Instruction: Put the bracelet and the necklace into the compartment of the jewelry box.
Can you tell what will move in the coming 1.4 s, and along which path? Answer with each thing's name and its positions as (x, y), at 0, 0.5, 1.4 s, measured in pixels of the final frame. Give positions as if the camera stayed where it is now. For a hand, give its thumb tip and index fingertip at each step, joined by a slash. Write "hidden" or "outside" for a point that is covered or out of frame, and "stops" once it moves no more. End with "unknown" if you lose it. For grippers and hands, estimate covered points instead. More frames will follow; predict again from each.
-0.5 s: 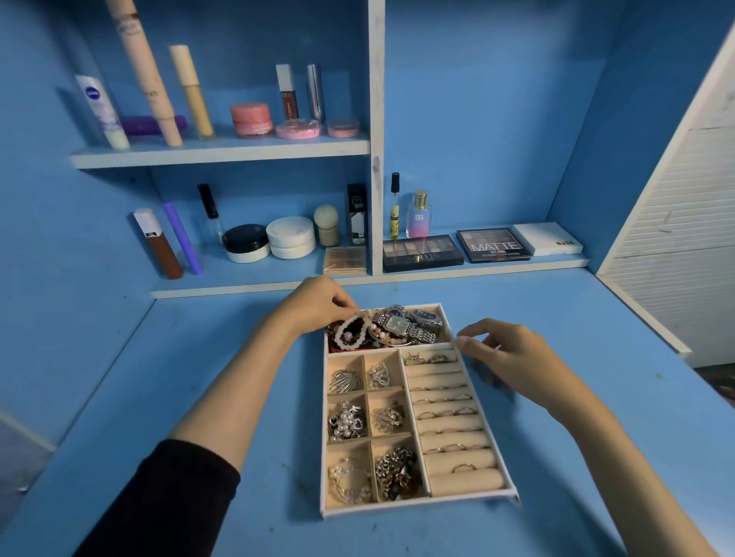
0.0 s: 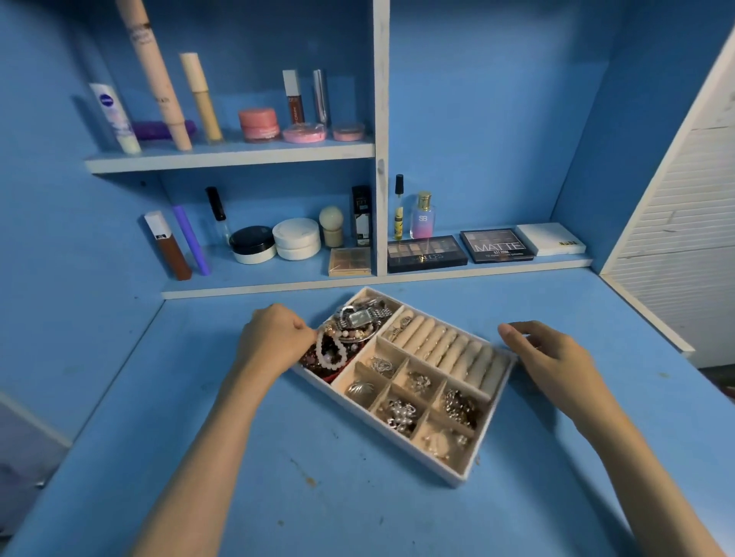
left hand: (302, 336)/(292, 342) (317, 325)/(323, 320) (319, 316)/(320, 305)
right hand: (499, 325)/(498, 329) (506, 349)/(496, 307) (490, 337)/(483, 305)

